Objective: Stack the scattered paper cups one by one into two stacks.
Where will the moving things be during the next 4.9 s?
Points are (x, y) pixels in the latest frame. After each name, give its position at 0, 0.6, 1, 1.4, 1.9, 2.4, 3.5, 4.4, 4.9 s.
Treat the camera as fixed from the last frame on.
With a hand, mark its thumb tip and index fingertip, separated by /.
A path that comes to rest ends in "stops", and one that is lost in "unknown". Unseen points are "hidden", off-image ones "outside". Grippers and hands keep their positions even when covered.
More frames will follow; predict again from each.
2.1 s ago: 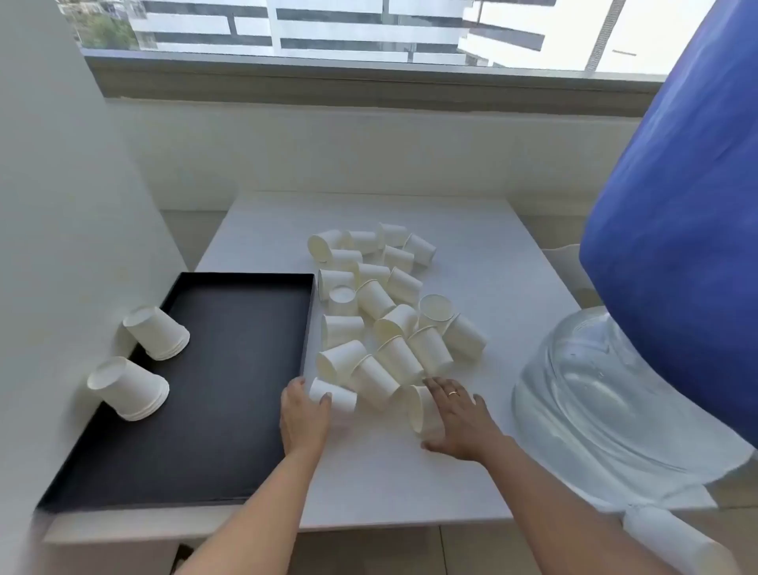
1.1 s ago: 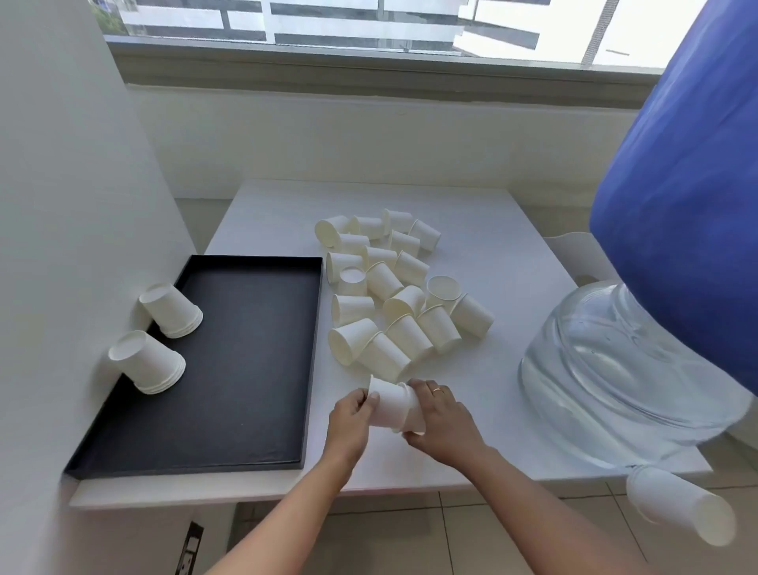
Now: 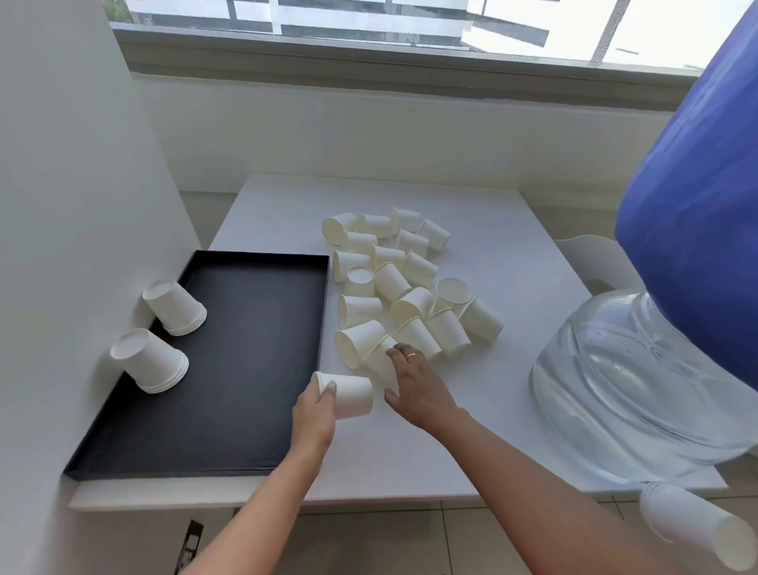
white paper cup: (346, 396) (330, 382) (319, 381) (345, 387) (353, 389) (349, 397) (335, 393) (351, 400) (362, 395)
white paper cup: (383, 360) (374, 375) (368, 395) (368, 392) (368, 398) hidden hidden hidden hidden
white paper cup: (418, 338) (418, 338) (418, 338) (418, 338) (418, 338) (400, 349) (400, 349) (374, 400) (375, 404)
left hand: (326, 378)/(329, 374) (308, 364)/(321, 368) (296, 361)/(299, 360) (337, 368)/(351, 371) (359, 373)/(362, 366) (335, 377)/(341, 375) (318, 375)/(325, 373) (344, 380)/(353, 378) (373, 378)/(376, 369)
right hand: (384, 384)/(388, 347) (371, 389)/(386, 343) (373, 414)/(377, 373) (369, 410)/(368, 365) (357, 412)/(358, 367) (388, 361)/(394, 323) (404, 366)/(395, 323) (367, 420)/(368, 371) (369, 417)/(362, 368)

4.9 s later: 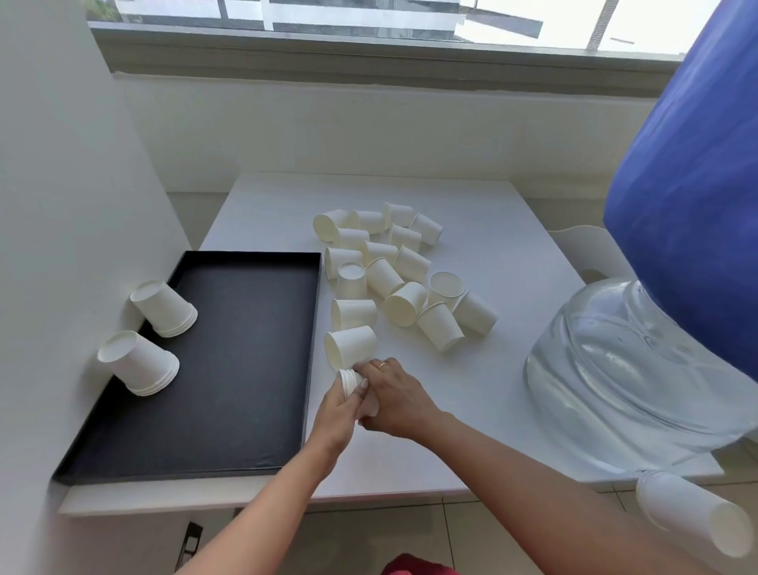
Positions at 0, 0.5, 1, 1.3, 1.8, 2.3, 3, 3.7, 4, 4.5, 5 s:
white paper cup: (354, 391) (367, 395) (374, 390) (373, 388) (377, 386) (382, 391) (382, 393) (403, 393) (412, 392) (419, 386) (425, 380)
white paper cup: (441, 327) (441, 327) (429, 322) (428, 325) (437, 351) (420, 390) (391, 400) hidden hidden hidden hidden
white paper cup: (351, 347) (351, 347) (351, 347) (351, 347) (351, 347) (351, 347) (351, 347) (351, 343) (353, 348) (359, 351) (389, 367)
left hand: (364, 374)/(368, 365) (356, 378)/(355, 369) (363, 374)/(362, 367) (361, 372)/(360, 365) (366, 372)/(366, 366) (368, 374)/(367, 369) (382, 372)/(391, 365) (349, 351)/(337, 350) (337, 357)/(337, 360) (352, 349)/(353, 357) (371, 353)/(374, 369)
right hand: (361, 413)/(354, 364) (402, 363)/(410, 319) (427, 344)/(434, 296) (425, 346)/(429, 300) (434, 357)/(437, 328) (419, 415)/(411, 356) (390, 414)/(379, 365) (418, 411)/(405, 363) (426, 411)/(416, 363) (433, 406)/(422, 358) (436, 400)/(429, 355)

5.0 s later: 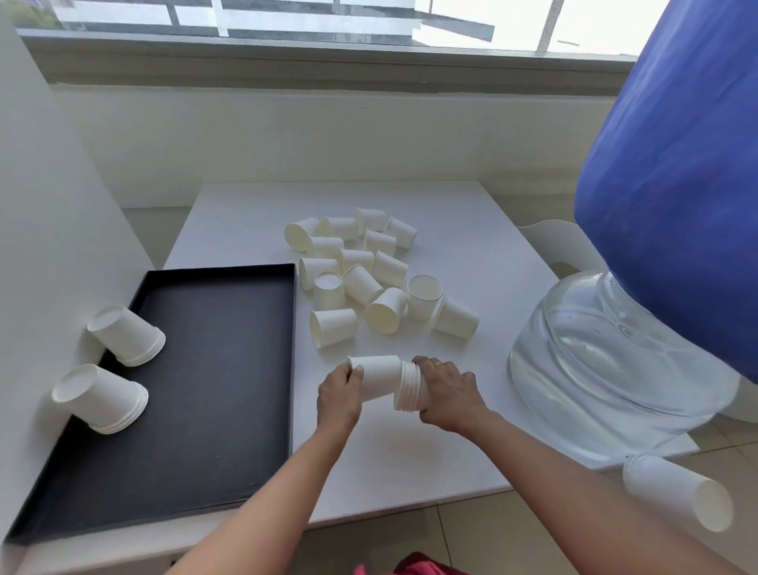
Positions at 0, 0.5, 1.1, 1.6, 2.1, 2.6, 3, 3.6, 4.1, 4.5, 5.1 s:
white paper cup: (411, 387) (398, 384) (402, 381) (420, 375) (421, 368) (416, 364) (405, 364) (388, 363) (366, 369) stops
white paper cup: (333, 327) (333, 327) (333, 327) (336, 324) (344, 333) (381, 348) (390, 358) hidden hidden hidden hidden
white paper cup: (455, 318) (455, 318) (455, 318) (455, 318) (455, 318) (455, 318) (455, 318) (455, 318) (445, 313) (440, 320) (438, 345)
left hand: (355, 364)/(359, 381) (376, 369)/(389, 379) (339, 341)/(348, 351) (333, 335)/(319, 329) (333, 333)/(329, 338) (362, 329)/(370, 350) (383, 343)/(392, 362) (393, 356)/(384, 356) (357, 357)/(347, 355) stops
right hand: (424, 407)/(413, 361) (410, 407)/(400, 358) (415, 403)/(408, 356) (431, 397)/(425, 350) (433, 391)/(427, 346) (420, 389)/(422, 341) (408, 389)/(410, 340) (399, 386)/(400, 341) (448, 328)/(453, 297) (443, 336)/(452, 309) (435, 368)/(442, 325)

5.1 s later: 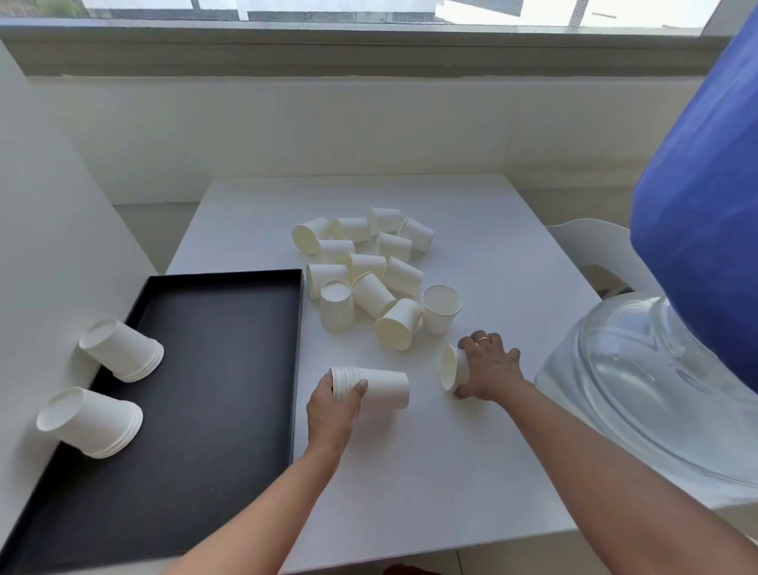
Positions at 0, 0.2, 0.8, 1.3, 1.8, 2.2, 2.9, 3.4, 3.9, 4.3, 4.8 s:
white paper cup: (371, 390) (372, 390) (376, 389) (373, 390) (369, 394) (365, 390) (375, 389) (370, 371) (383, 391) stops
white paper cup: (455, 368) (443, 381) (398, 391) hidden hidden hidden hidden hidden hidden hidden hidden
white paper cup: (439, 308) (439, 308) (439, 308) (439, 308) (439, 307) (444, 319) (442, 354) (426, 375) (415, 390) (405, 400) hidden
white paper cup: (399, 324) (399, 324) (399, 324) (399, 324) (399, 324) (399, 324) (399, 324) (399, 324) (399, 324) (399, 324) (468, 349)
left hand: (361, 377)/(354, 379) (362, 379)/(355, 380) (378, 376)/(373, 376) (372, 382)/(358, 381) (363, 385)/(350, 380) (360, 382)/(345, 377) (370, 382)/(357, 380) (366, 369)/(347, 359) (389, 386)/(375, 376) (401, 414)/(376, 395) (385, 396)/(361, 387)
right hand: (451, 392)/(460, 342) (442, 406)/(445, 358) (397, 413)/(394, 369) (387, 372)/(397, 333) (438, 353)/(440, 323) (444, 345)/(441, 331) (422, 383)/(444, 323) (424, 398)/(422, 339) (403, 412)/(404, 339) (386, 424)/(386, 357) (444, 350)/(452, 316)

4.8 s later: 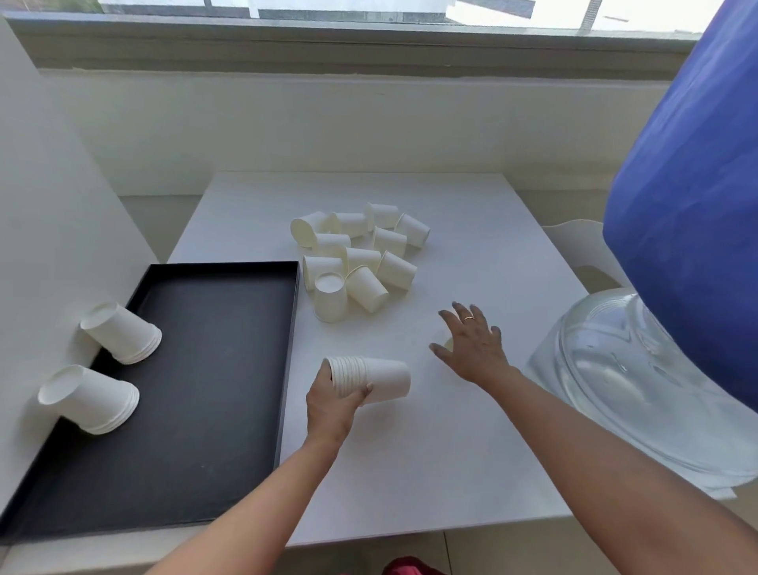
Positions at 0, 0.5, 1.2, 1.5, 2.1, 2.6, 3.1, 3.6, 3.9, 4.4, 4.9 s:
white paper cup: (368, 379) (367, 375) (367, 373) (370, 375) (378, 361) (465, 327) (493, 338) (492, 341) (492, 344) (495, 338) (495, 338)
white paper cup: (454, 340) (443, 356) (410, 374) (388, 376) hidden hidden hidden hidden hidden hidden hidden
left hand: (371, 383)/(349, 374) (366, 379)/(346, 373) (371, 376)/(353, 360) (360, 360)/(363, 363) (360, 354)/(354, 348) (358, 390)/(344, 370) (358, 411)/(341, 383) (360, 412)/(341, 386) (366, 421)/(344, 394) (362, 405)/(335, 383) (343, 359)/(319, 341)
right hand: (432, 342)/(441, 309) (455, 359)/(444, 332) (413, 398)/(414, 353) (386, 397)/(386, 353) (381, 388)/(399, 346) (436, 347)/(478, 336) (460, 355)/(504, 352) (459, 370)/(498, 368) (451, 381)/(491, 379) (420, 390)/(450, 382) (389, 349)/(415, 335)

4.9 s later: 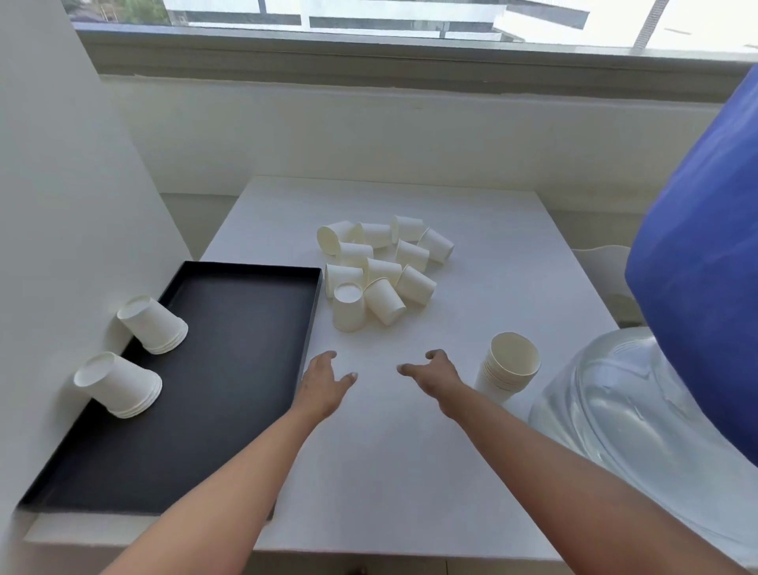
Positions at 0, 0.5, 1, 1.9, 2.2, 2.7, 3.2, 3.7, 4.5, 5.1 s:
white paper cup: (348, 306) (348, 306) (349, 301) (347, 329) (346, 331) (349, 336) (345, 349) (354, 349) (355, 329) (348, 330)
white paper cup: (385, 301) (385, 301) (376, 298) (374, 298) (377, 307) (377, 293) (347, 320) (356, 330) hidden hidden
left hand: (354, 371)/(333, 350) (344, 323)/(326, 305) (354, 309)/(337, 287) (359, 334)/(342, 311) (356, 335)/(339, 311) (357, 357)/(329, 320) (321, 350)/(332, 332) (335, 348)/(341, 338) (337, 317)/(347, 319) (330, 320)/(340, 323)
right hand: (400, 365)/(428, 352) (383, 334)/(401, 304) (369, 317)/(389, 286) (372, 312)/(394, 301) (373, 321)/(394, 302) (374, 293)/(391, 270) (339, 323)/(351, 295) (351, 332)/(355, 300) (383, 304)/(391, 294) (408, 310)/(417, 275)

